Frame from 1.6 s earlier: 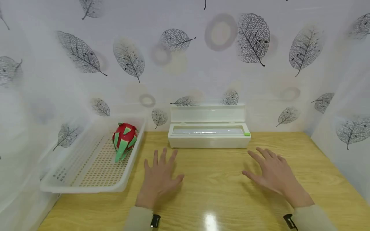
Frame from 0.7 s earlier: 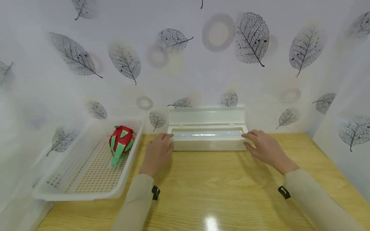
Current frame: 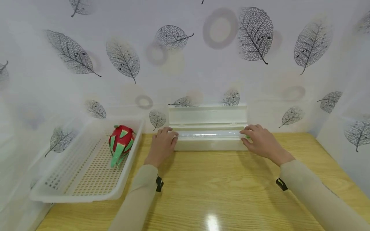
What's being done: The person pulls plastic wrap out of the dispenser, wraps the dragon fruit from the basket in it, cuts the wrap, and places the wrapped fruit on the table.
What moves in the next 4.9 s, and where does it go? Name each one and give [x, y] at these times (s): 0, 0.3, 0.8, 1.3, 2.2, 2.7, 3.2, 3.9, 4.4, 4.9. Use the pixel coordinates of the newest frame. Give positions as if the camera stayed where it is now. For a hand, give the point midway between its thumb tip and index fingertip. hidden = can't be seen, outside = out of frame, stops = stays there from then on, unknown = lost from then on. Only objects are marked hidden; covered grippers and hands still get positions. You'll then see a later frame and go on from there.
left hand: [177, 137] [178, 137] [177, 138] [176, 131] [179, 132] [180, 128] [179, 129] [178, 129] [177, 127] [177, 126]
right hand: [242, 137] [240, 138] [240, 139] [241, 132] [239, 124] [239, 123] [239, 124] [241, 127] stops

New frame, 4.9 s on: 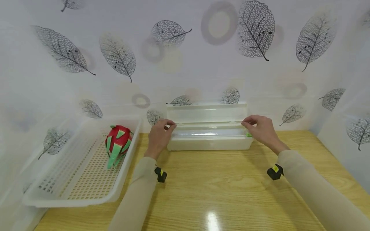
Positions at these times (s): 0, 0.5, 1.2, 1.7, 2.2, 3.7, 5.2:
left hand: [175, 125] [174, 124] [171, 122] [170, 119] [169, 117] [168, 113] [168, 108]
right hand: [243, 124] [245, 124] [247, 119] [249, 117] [250, 115] [252, 110] [253, 104]

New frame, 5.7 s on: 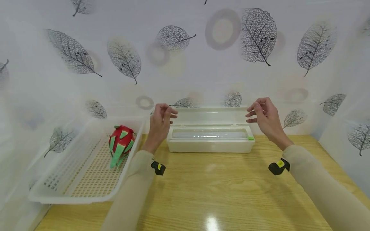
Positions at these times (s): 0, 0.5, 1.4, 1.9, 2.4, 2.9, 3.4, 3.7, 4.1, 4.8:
clear plastic wrap: [210, 122] [211, 121] [210, 120] [211, 118] [211, 118] [211, 117] stops
left hand: [170, 108] [171, 105] [170, 101] [170, 99] [170, 98] [170, 96] [169, 95] [169, 94] stops
right hand: [254, 104] [254, 102] [254, 100] [254, 98] [255, 96] [254, 93] [254, 92] [254, 91] stops

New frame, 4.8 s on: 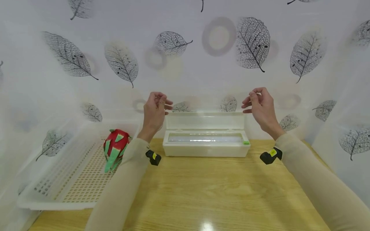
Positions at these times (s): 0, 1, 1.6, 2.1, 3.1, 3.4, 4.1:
left hand: [165, 95] [164, 92] [164, 90] [164, 88] [164, 87] stops
right hand: [250, 93] [251, 90] [253, 87] [253, 86] [255, 87] [255, 86] [255, 83]

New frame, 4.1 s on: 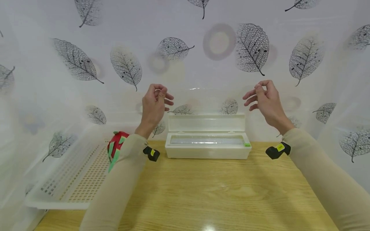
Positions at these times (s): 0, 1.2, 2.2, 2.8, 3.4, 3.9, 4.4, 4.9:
clear plastic wrap: [208, 115] [208, 113] [208, 111] [208, 110] [208, 108] [208, 106] stops
left hand: [165, 88] [164, 84] [163, 80] unknown
right hand: [255, 86] [256, 82] [257, 76] [258, 74] [258, 70] [259, 66] [260, 64] [260, 60]

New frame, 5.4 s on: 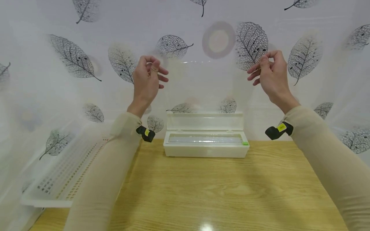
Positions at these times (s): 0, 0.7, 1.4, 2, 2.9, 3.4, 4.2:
clear plastic wrap: [207, 100] [207, 98] [206, 96] [207, 94] [208, 99] [209, 108] [209, 117]
left hand: [158, 60] [157, 57] [156, 53] [156, 49] [153, 60] [155, 72] [154, 86]
right hand: [262, 56] [263, 52] [263, 48] [265, 45] [278, 56] [277, 65] [276, 81]

